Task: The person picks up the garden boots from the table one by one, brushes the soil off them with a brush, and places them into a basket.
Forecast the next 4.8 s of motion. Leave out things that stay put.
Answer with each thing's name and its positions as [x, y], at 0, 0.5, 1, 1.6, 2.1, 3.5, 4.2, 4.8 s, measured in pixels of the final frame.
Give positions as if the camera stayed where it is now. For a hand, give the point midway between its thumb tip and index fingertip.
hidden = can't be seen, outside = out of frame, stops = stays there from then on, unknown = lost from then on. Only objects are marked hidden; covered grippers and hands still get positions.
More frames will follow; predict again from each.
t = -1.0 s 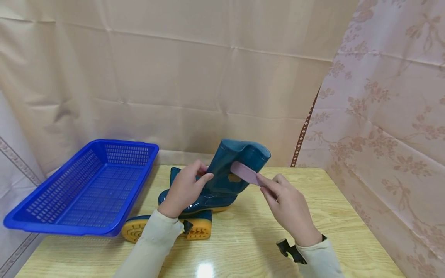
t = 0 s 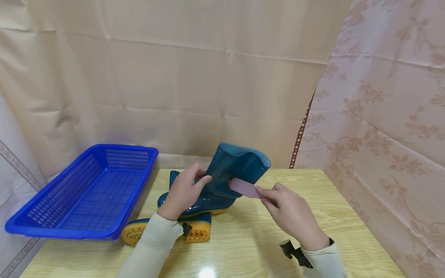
pink cleaning brush: [250, 190] [246, 178] [247, 176] [245, 181] [248, 187] [245, 189] [241, 183] [243, 191]
right hand: [259, 194] [261, 185] [261, 183] [256, 187] [256, 193] [253, 195] [250, 190] [252, 196]

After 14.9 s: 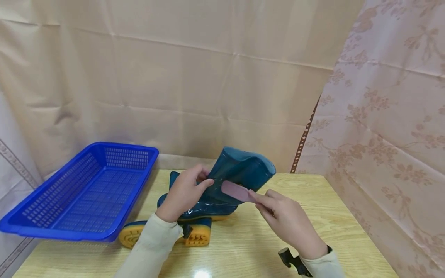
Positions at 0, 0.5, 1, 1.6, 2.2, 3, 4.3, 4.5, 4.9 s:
pink cleaning brush: [242, 194] [248, 192] [251, 198] [247, 199] [253, 203] [251, 185] [252, 182] [255, 178] [252, 184]
right hand: [253, 199] [258, 198] [261, 203] [256, 203] [261, 207] [261, 193] [263, 190] [264, 186] [261, 191]

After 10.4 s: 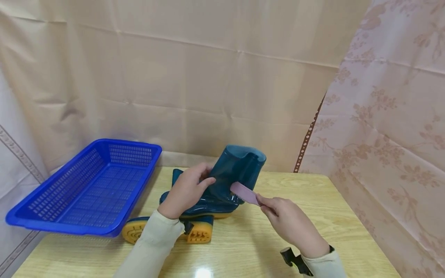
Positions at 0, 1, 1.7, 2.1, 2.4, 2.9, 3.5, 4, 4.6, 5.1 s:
pink cleaning brush: [249, 196] [242, 191] [250, 202] [245, 191] [251, 183] [250, 194] [250, 196] [246, 193] [249, 200] [247, 186]
right hand: [258, 201] [253, 199] [259, 206] [255, 199] [260, 192] [259, 202] [259, 202] [255, 199] [260, 205] [256, 194]

